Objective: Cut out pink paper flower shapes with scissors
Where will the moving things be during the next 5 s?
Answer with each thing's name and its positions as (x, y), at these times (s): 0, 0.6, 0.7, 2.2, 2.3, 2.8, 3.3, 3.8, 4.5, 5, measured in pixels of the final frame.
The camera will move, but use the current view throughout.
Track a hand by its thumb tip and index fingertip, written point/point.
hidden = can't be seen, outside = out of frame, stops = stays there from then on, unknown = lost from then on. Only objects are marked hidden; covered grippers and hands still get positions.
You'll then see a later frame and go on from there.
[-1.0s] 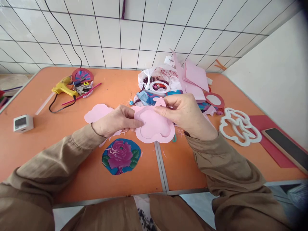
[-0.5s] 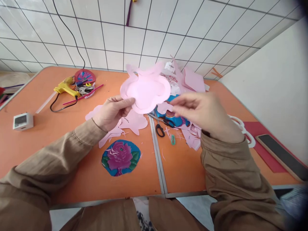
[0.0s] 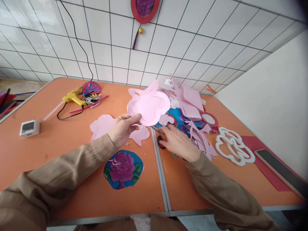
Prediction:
pink paper sheet with flower-shaped outline: (149, 106) (146, 105) (144, 102) (147, 100) (148, 100) (147, 100) (148, 101) (150, 103) (146, 104) (144, 100)
black-handled scissors: (159, 133) (162, 137) (164, 136) (161, 145) (161, 145) (160, 144) (159, 143) (162, 144) (160, 140) (157, 144)
right hand: (162, 139)/(162, 133) (165, 141)/(162, 134) (165, 140)/(162, 131) (158, 153)/(157, 149) (157, 153)/(154, 144) (156, 151)/(153, 141) (155, 151)/(155, 144) (157, 152)/(162, 155) (156, 149)/(159, 152) (152, 150)/(159, 156)

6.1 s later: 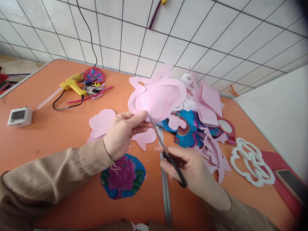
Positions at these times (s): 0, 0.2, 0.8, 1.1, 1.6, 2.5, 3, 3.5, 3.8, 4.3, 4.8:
pink paper sheet with flower-shaped outline: (157, 98) (157, 99) (155, 100) (153, 99) (155, 100) (157, 102) (156, 102) (161, 104) (163, 104) (163, 104) (157, 104)
left hand: (150, 109)/(150, 120) (150, 110)/(150, 121) (151, 111)/(150, 122) (153, 111)/(149, 122) (153, 111)/(149, 122) (151, 113)/(151, 125) stops
right hand: (156, 161)/(151, 155) (160, 166)/(154, 156) (153, 158)/(151, 157) (153, 157)/(149, 153) (155, 161)/(150, 153) unknown

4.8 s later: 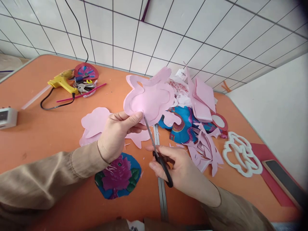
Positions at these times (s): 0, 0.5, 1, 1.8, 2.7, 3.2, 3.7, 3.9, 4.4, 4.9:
pink paper sheet with flower-shaped outline: (150, 101) (149, 101) (151, 101) (151, 102) (150, 103) (153, 104) (157, 105) (158, 107) (157, 111) (157, 110)
black-handled scissors: (156, 152) (156, 151) (159, 150) (158, 150) (158, 150) (161, 152) (167, 151) (170, 151) (173, 151) (172, 149)
left hand: (146, 111)/(145, 123) (147, 112)/(145, 124) (146, 111)/(143, 122) (148, 114)/(145, 124) (148, 113)/(146, 124) (148, 113)/(147, 122) (150, 114)/(149, 124) (153, 116)/(150, 126) (154, 120)/(152, 126) (157, 120)/(153, 127)
right hand: (149, 163)/(151, 164) (146, 164)/(143, 154) (151, 163)/(147, 154) (148, 161)/(145, 154) (148, 158)/(146, 154) (156, 170)/(149, 156) (169, 167)/(153, 155) (171, 170)/(157, 157) (174, 170)/(158, 156) (163, 163)/(156, 155)

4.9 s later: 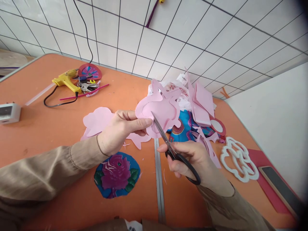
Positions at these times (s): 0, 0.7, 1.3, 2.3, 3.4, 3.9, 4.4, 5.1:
pink paper sheet with flower-shaped outline: (159, 112) (161, 113) (164, 121) (157, 133) (158, 133) (158, 132) stops
black-handled scissors: (172, 150) (173, 150) (179, 155) hidden hidden hidden hidden (177, 157)
left hand: (159, 121)/(155, 128) (157, 122)/(151, 130) (157, 130)/(154, 133) (152, 135)/(147, 140) (151, 138)/(142, 143) (146, 132)/(142, 139) (146, 130)/(143, 137) (147, 130)/(144, 137)
right hand: (162, 163)/(155, 156) (164, 162)/(157, 155) (171, 169)/(164, 160) unknown

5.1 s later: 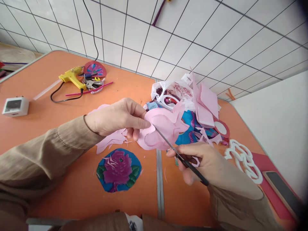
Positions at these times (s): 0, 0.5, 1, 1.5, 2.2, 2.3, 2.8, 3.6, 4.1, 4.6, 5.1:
pink paper sheet with flower-shaped outline: (161, 127) (161, 128) (160, 129) (160, 129) (158, 119) (159, 115) (164, 114) (162, 128) (147, 136) (144, 140) (143, 150)
black-handled scissors: (179, 155) (177, 155) (179, 155) (177, 155) (192, 155) (195, 155) (227, 139) (192, 151) (207, 154) (207, 128) (156, 113)
left hand: (151, 128)/(147, 133) (150, 128)/(147, 135) (151, 128)/(146, 135) (151, 128)/(147, 134) (145, 118)/(143, 122) (146, 115)/(143, 119) (149, 111)/(147, 118) (147, 121)/(144, 126) (140, 126)/(138, 134) (140, 132)/(135, 140) (138, 144)/(124, 144)
right hand: (172, 173)/(170, 164) (170, 175)/(164, 161) (178, 182)/(164, 159) (169, 168)/(162, 158) unknown

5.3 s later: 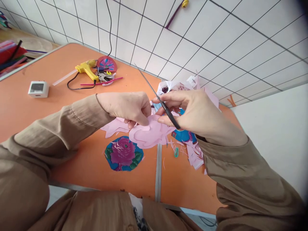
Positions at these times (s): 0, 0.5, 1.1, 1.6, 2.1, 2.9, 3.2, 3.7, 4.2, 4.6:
pink paper sheet with flower-shaped outline: (150, 131) (153, 127) (156, 124) (156, 124) (155, 124) (153, 127) (152, 123) (152, 125) (154, 122) (153, 125)
black-handled scissors: (163, 103) (167, 99) (177, 94) (176, 93) (174, 93) (165, 93) stops
left hand: (146, 127)/(136, 123) (149, 122)/(139, 115) (149, 115)/(143, 116) (146, 113)/(145, 115) (143, 113)/(142, 116) (144, 113)/(138, 116) (152, 107)/(137, 112) (152, 111)/(136, 115) (151, 114)/(136, 113) (150, 112)/(139, 114)
right hand: (154, 119)/(152, 106) (161, 113)/(154, 101) (164, 108)/(163, 93) (162, 108)/(162, 94) (162, 108)/(160, 95) (157, 109)/(152, 97) (158, 107)/(154, 95) (157, 108)/(152, 94) (157, 107)/(152, 94) (159, 107)/(153, 94)

